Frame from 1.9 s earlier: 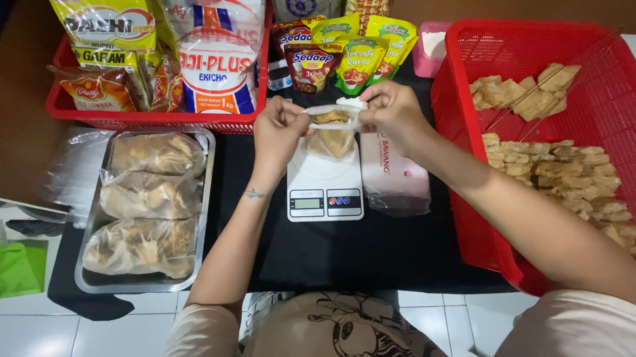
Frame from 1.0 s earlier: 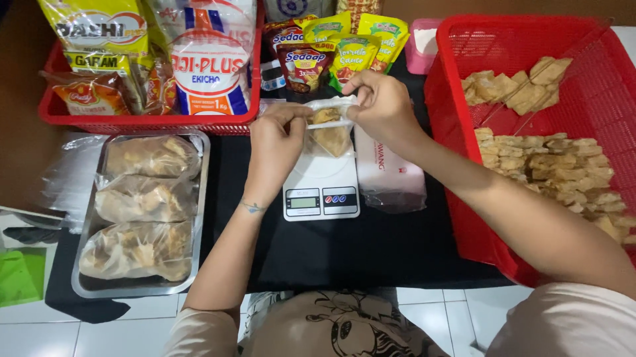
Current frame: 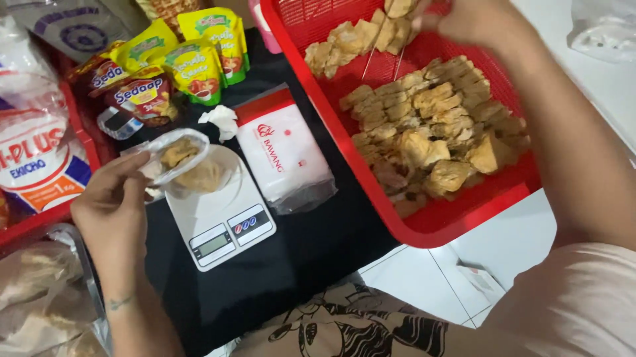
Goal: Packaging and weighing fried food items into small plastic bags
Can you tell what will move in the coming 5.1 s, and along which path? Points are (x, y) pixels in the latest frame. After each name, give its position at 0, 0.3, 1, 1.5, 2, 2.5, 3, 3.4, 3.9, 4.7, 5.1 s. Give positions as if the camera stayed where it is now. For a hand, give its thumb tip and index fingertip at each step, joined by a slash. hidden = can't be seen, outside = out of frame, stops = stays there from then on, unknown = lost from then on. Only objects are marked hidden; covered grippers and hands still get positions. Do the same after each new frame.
small brown fried tofu piece: (415, 148) (415, 148) (415, 148) (415, 148) (415, 148) (415, 148) (415, 148) (415, 148) (415, 148) (415, 140) (395, 104)
right hand: (413, 33)/(415, 27) (392, 87)/(398, 76) (362, 138)/(361, 129) (379, 113)/(366, 124) (386, 127)/(362, 125) (370, 140)/(363, 128) (446, 61)/(456, 40) (435, 85)/(455, 59) (446, 76)/(446, 61) (419, 164)/(440, 143) (404, 116)/(419, 104)

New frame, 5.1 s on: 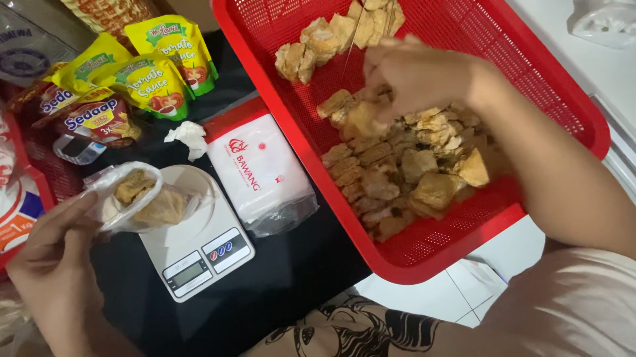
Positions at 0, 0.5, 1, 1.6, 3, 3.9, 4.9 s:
small brown fried tofu piece: (365, 119) (358, 72) stops
fried tofu piece with pale center: (418, 164) (418, 164) (418, 164) hidden (409, 127) (301, 95) (114, 112)
left hand: (90, 218)/(88, 199) (91, 218)/(88, 198) (92, 217)/(86, 191) (93, 219)/(91, 191) (91, 214)/(91, 185) (97, 214)/(100, 185) (109, 221)/(105, 190)
right hand: (378, 129)/(395, 113) (392, 124)/(411, 124) (440, 164)/(451, 166) (416, 191)/(440, 172) (414, 149)/(409, 109) (332, 107)/(328, 90) (177, 124)/(166, 93)

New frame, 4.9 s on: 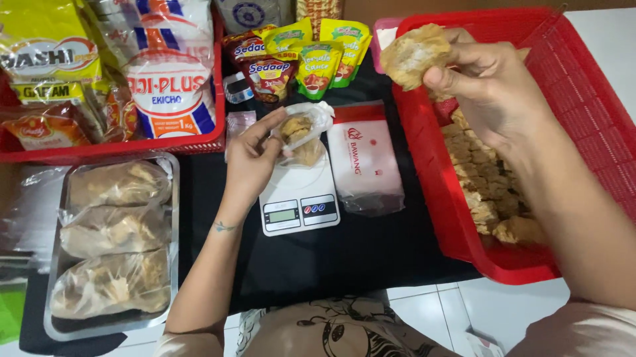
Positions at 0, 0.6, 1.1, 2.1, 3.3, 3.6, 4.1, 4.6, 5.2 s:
fried tofu piece with pale center: (415, 56) (344, 86) (296, 133) (287, 131) (286, 128) (289, 133) (286, 128) (279, 132) (278, 131)
left hand: (278, 139)/(287, 116) (275, 141)/(286, 116) (277, 143)/(283, 116) (273, 132)/(276, 111) (296, 146)/(263, 96) (319, 162)/(295, 110) (310, 150)/(297, 119) (300, 150)/(291, 120) (298, 149)/(289, 118)
right hand: (427, 80)/(425, 60) (356, 95)/(352, 76) (307, 136)/(311, 128) (304, 126)/(307, 130) (319, 127)/(304, 118) (323, 126)/(309, 121) (473, 130)/(464, 119) (540, 240)/(562, 239) (527, 230)/(557, 236)

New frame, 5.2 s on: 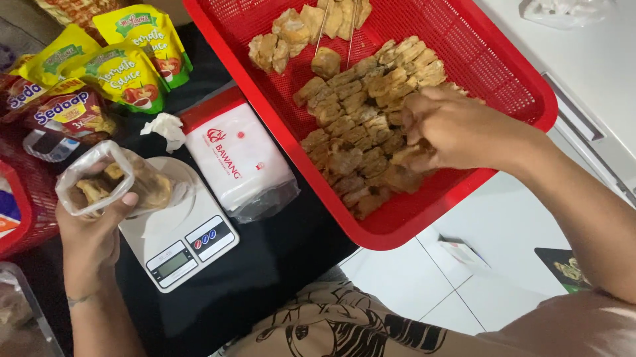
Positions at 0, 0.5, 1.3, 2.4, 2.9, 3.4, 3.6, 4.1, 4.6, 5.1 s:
clear plastic bag of fried tofu: (114, 182) (115, 184) (120, 191) (125, 194) (124, 196) (129, 192) (127, 191) (122, 193) (120, 191) (108, 194)
flat golden fried tofu piece: (411, 159) (401, 117) (177, 103) (63, 180) (82, 196) (114, 188) (112, 188) (104, 191) (96, 193) (78, 199)
left hand: (133, 197)/(101, 167) (134, 193)/(99, 167) (128, 207)/(106, 170) (136, 202)/(110, 167) (135, 203)/(113, 170) (140, 199)/(114, 168) (140, 197)/(116, 168) (136, 192)/(107, 161) (140, 201)/(97, 155) (65, 189)/(78, 192)
right hand: (405, 173)/(434, 165) (421, 117)/(415, 114) (224, 88)/(223, 67) (111, 145)/(94, 130) (112, 167)/(110, 154) (148, 167)/(148, 170) (141, 171)/(143, 176) (131, 179)/(116, 169) (112, 169)/(95, 161) (99, 162)/(75, 159)

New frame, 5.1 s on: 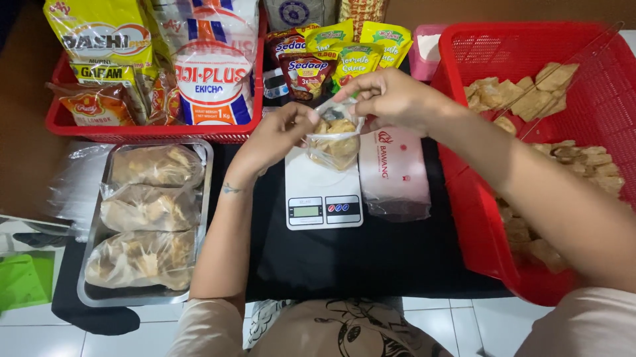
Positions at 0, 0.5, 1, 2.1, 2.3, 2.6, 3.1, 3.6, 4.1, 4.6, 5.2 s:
clear plastic bag of fried tofu: (333, 134) (333, 133) (327, 130) (326, 135) (324, 136) (325, 133) (323, 131) (316, 128) (302, 131) stops
flat yellow fried tofu piece: (540, 252) (540, 252) (540, 252) (540, 252) (540, 252) (540, 252) (540, 252) (540, 252) (540, 252) (549, 246) (561, 239)
left hand: (316, 116)/(312, 123) (312, 119)/(318, 105) (296, 118)/(302, 100) (294, 118)/(301, 112) (290, 121)/(311, 118) (291, 116)/(309, 102) (330, 168)/(327, 119) (331, 164)/(327, 122) (313, 165)/(307, 121) (312, 166)/(316, 119) (310, 159)/(306, 117)
right hand: (350, 111)/(334, 101) (356, 105)/(346, 85) (356, 106)/(343, 74) (344, 102)/(342, 81) (344, 111)/(337, 82) (350, 110)/(341, 80) (352, 105)/(336, 82) (517, 123)/(515, 92) (621, 230)/(622, 212) (527, 272)/(547, 262) (559, 245)/(590, 252)

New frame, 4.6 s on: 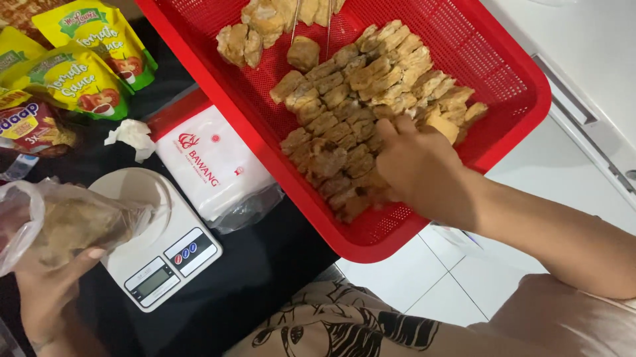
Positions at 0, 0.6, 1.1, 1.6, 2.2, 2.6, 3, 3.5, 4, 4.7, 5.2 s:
clear plastic bag of fried tofu: (62, 224) (57, 222) (59, 216) (45, 222) (47, 221) (51, 223) (55, 223) (63, 219) (86, 228) (56, 223) (55, 224)
flat yellow fried tofu piece: (390, 167) (392, 157) (375, 142) (336, 104) (190, 101) (42, 141) outside outside outside (26, 219) (35, 215)
left hand: (101, 249)/(56, 194) (90, 243)/(38, 202) (85, 234)/(35, 203) (84, 238)/(31, 202) (86, 231)/(31, 202) (81, 233)/(36, 195) (79, 230)/(33, 192) (79, 225)/(22, 182) (92, 220)/(53, 192) (78, 225)/(9, 181) (74, 229)/(3, 188)
right hand: (389, 197)/(400, 177) (393, 166)/(419, 157) (386, 136)/(387, 123) (356, 94)/(352, 83) (201, 80)/(191, 62) (39, 123)/(26, 100) outside outside (13, 200)/(15, 186) (28, 233)/(31, 199) (27, 224)/(43, 202)

